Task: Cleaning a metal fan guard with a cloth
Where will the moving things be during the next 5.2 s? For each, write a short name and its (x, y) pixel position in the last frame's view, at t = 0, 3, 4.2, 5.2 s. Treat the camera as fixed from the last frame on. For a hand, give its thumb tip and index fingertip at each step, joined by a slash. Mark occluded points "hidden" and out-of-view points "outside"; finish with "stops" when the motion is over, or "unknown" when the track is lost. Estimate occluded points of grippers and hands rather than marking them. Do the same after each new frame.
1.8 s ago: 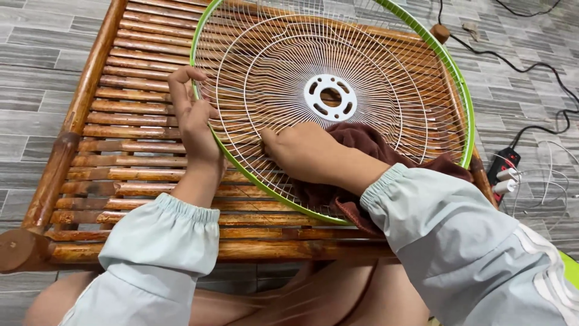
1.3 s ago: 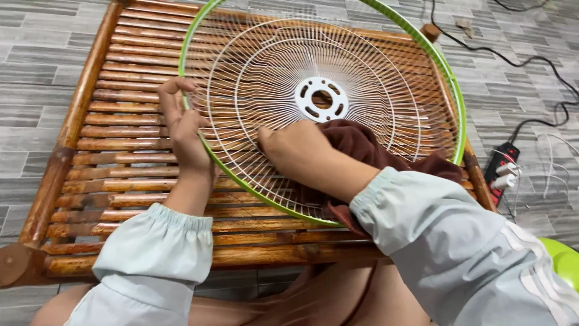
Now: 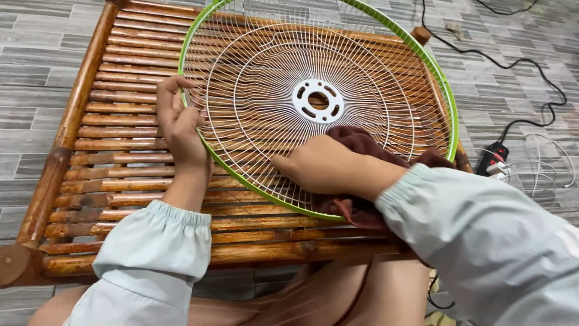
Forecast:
dark brown cloth: (373, 156) (522, 175) (402, 170) (389, 165)
left hand: (206, 118)/(191, 82) (201, 119)/(169, 71) (202, 115)/(175, 67) (199, 115)/(173, 65)
right hand: (287, 168)/(287, 166) (570, 39)/(537, 57) (238, 179)/(242, 188) (272, 145)/(268, 144)

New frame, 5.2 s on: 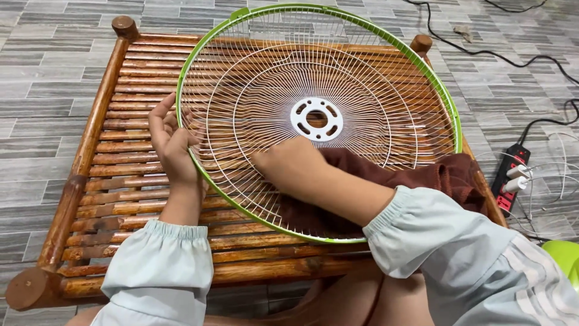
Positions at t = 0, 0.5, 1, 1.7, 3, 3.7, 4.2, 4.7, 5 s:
dark brown cloth: (385, 179) (382, 183) (389, 183) (391, 184) (395, 185) (398, 181) stops
left hand: (198, 139)/(174, 95) (198, 136)/(174, 96) (197, 127)/(177, 93) (192, 123)/(171, 97) (196, 126)/(175, 99) (193, 133)/(178, 102) (189, 132)/(174, 99) (191, 131)/(174, 98) (194, 127)/(172, 99)
right hand: (269, 163)/(266, 162) (249, 196)/(248, 189) (243, 202)/(237, 199) (243, 200)/(240, 196) (242, 206)/(239, 202) (246, 204)/(246, 207) (258, 167)/(269, 164) (243, 193)/(251, 202) (243, 204)/(241, 205)

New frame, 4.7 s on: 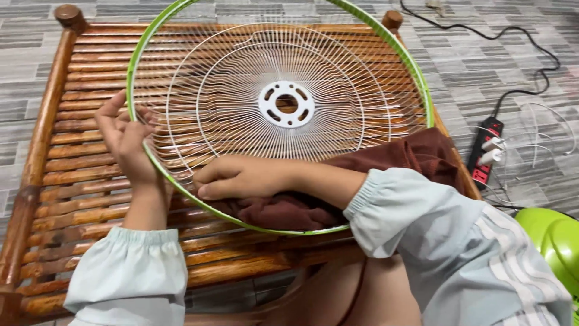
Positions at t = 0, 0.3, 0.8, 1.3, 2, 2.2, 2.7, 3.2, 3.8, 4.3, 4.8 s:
dark brown cloth: (366, 163) (366, 165) (365, 169) (359, 167) (354, 166) (355, 167) (356, 162) (357, 165) (347, 206) (341, 165) (359, 172)
left hand: (146, 130)/(122, 95) (149, 126)/(120, 96) (148, 125)/(119, 95) (149, 124)/(121, 95) (150, 122)/(123, 94) (150, 122)/(123, 94) (152, 124)/(122, 94) (154, 125)/(124, 93) (145, 113)/(119, 84) (138, 120)/(128, 102) (147, 122)/(136, 116)
right hand: (204, 195)/(215, 202) (207, 205)/(208, 206) (205, 201)/(199, 209) (201, 195)/(200, 210) (215, 193)/(214, 186) (227, 175)/(229, 170) (234, 167)/(234, 163) (228, 178)/(231, 176) (255, 218)/(255, 218) (250, 176)/(249, 169) (226, 207)/(227, 206)

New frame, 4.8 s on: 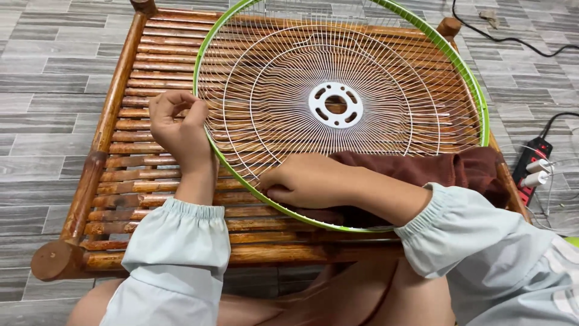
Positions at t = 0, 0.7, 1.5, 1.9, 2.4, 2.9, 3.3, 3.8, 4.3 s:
left hand: (204, 106)/(197, 100) (202, 105)/(194, 100) (214, 107)/(194, 101) (207, 118)/(202, 110) (204, 120)/(199, 113) stops
right hand: (272, 193)/(271, 192) (256, 185)/(251, 191) (249, 186)/(247, 189) (282, 160)/(290, 166) (267, 181)/(267, 175) (256, 186)/(249, 189) (254, 188)/(252, 194) stops

